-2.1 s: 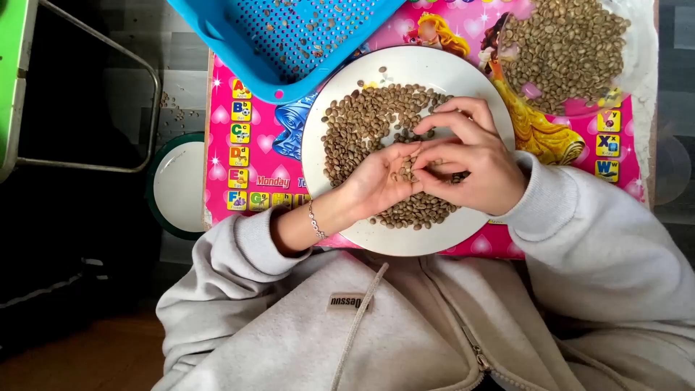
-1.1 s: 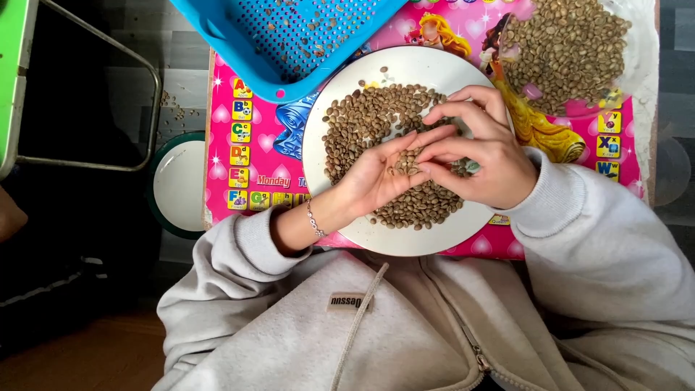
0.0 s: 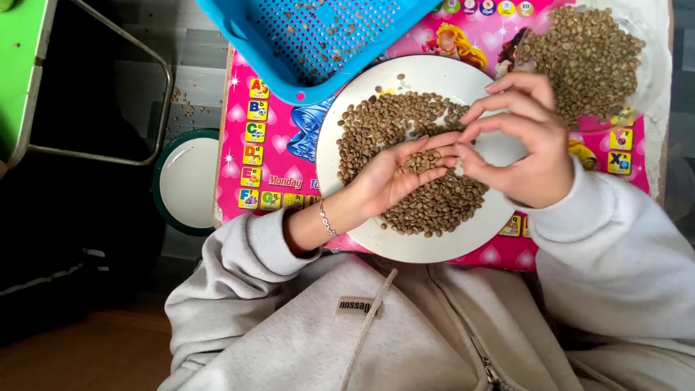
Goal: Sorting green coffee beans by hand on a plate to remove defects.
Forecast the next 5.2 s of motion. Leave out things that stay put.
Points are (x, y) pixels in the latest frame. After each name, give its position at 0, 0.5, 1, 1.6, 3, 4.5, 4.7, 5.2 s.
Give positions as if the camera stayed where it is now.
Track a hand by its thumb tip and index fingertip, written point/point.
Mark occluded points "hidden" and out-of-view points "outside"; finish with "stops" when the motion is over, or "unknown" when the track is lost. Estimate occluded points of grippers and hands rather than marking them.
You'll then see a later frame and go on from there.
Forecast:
handful of green coffee beans: (422, 161) (418, 156) (418, 157) (417, 160) (412, 159) (403, 163) (400, 162) (398, 159)
left hand: (425, 140)/(455, 139) (426, 135)/(451, 128) (415, 128)/(448, 128) (419, 135)/(436, 133) (409, 127)/(440, 124) (411, 132)/(436, 134) (410, 133)/(427, 137) (407, 130)/(428, 135)
right hand: (462, 147)/(470, 143) (368, 25)/(373, 19) (430, 121)/(423, 111) (445, 158)/(435, 148) (435, 147)/(427, 137) (422, 163)/(416, 153) (414, 162)/(412, 153) (416, 167)/(415, 156)

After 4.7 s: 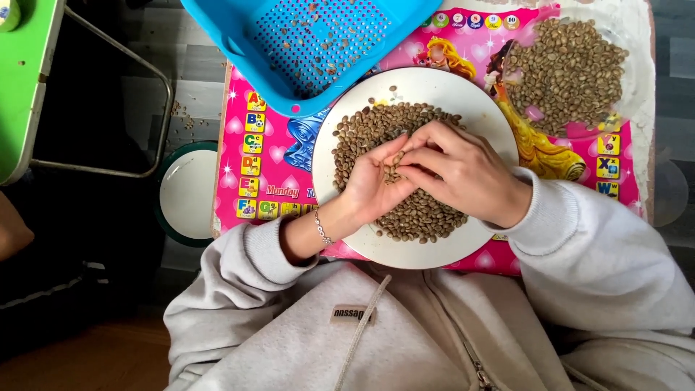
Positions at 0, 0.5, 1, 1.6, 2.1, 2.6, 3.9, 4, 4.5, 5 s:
handful of green coffee beans: (393, 169) (391, 166) (396, 172) (397, 178) (394, 180) (393, 179) (401, 173) (401, 173) (403, 179) (406, 187)
left hand: (402, 141)/(419, 145) (399, 138)/(419, 143) (405, 142)/(430, 144) (408, 148)/(423, 154) (412, 151)/(441, 146) (412, 151)/(449, 142) (402, 141)/(426, 141) (402, 140)/(426, 146) (404, 143)/(422, 147) (410, 150)/(434, 154)
right hand: (405, 170)/(404, 161) (407, 174)/(406, 164) (415, 178)/(411, 168) (403, 192)/(398, 178) (412, 196)/(397, 187) (421, 194)/(397, 185) (429, 169)/(410, 158) (431, 167)/(414, 153) (419, 169)/(411, 164) (415, 174)/(422, 170)

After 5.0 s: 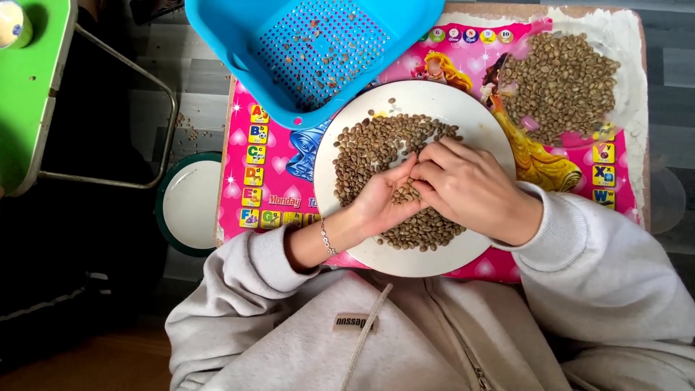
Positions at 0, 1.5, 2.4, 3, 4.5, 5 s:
handful of green coffee beans: (405, 193) (397, 177) (397, 178) (393, 180) (393, 175) (390, 183)
left hand: (408, 157)/(432, 161) (398, 144)/(426, 144) (394, 141)/(425, 152) (393, 141)/(427, 145) (394, 152)/(409, 147) (397, 145)/(427, 142)
right hand: (413, 180)/(420, 177) (432, 181)/(426, 173) (422, 182)/(412, 176) (421, 177)/(410, 173) (414, 191)/(400, 189) (416, 182)/(400, 173)

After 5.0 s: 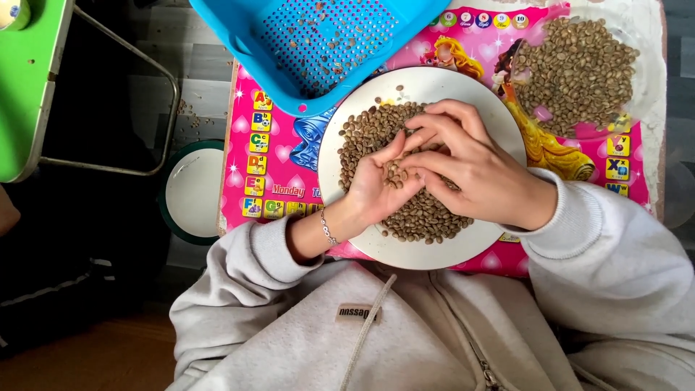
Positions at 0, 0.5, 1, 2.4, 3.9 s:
left hand: (404, 135)/(435, 131) (399, 136)/(429, 138) (396, 134)/(415, 136) (397, 128)/(439, 126) (402, 130)/(445, 130)
right hand: (424, 172)/(408, 163) (423, 179)/(400, 171) (413, 185)/(389, 166) (436, 170)/(422, 166) (430, 166)/(422, 158)

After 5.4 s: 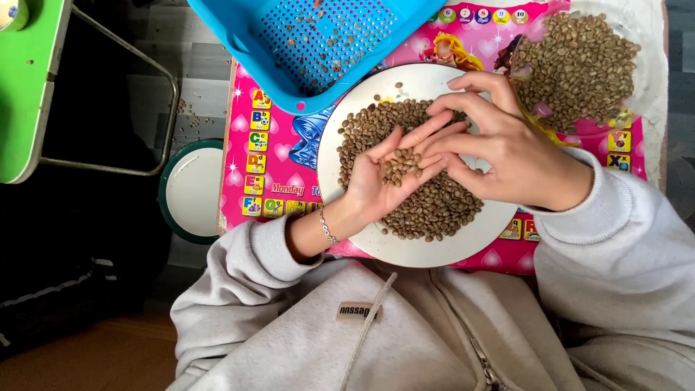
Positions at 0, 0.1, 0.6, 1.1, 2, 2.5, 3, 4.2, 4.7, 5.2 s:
handful of green coffee beans: (401, 166) (400, 166) (383, 160) hidden hidden hidden (648, 53) hidden hidden hidden
left hand: (401, 125)/(445, 118) (403, 126)/(445, 118) (389, 121)/(383, 144) (465, 193)/(444, 217) (487, 199)/(455, 203) (462, 227)/(449, 221) (459, 207)/(436, 217) (535, 273)/(559, 221) (639, 325)/outside (518, 304)/(588, 278)
right hand: (448, 155)/(432, 150) (444, 156)/(428, 153) (498, 104)/(466, 76) (425, 165)/(390, 180) (436, 182)/(413, 175) (431, 147)/(405, 151) (685, 13)/(674, 17) outside/(686, 8) unknown

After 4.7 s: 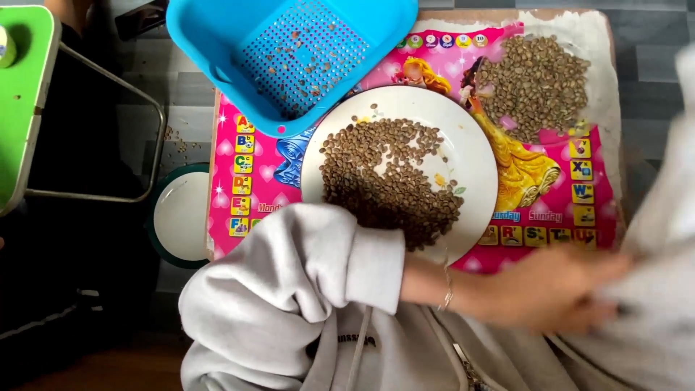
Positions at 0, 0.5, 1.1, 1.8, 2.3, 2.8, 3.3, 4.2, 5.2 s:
handful of green coffee beans: hidden hidden hidden (404, 164) (386, 172) (388, 167) (383, 175) (376, 176) (376, 181)
left hand: (598, 314)/(644, 265) (484, 300)/(544, 272) (374, 152)/(399, 124) (375, 144)/(400, 145) (382, 147)/(403, 150) (383, 147)/(405, 148) (384, 144)/(403, 151) (377, 147)/(401, 148) (378, 150)/(394, 157)

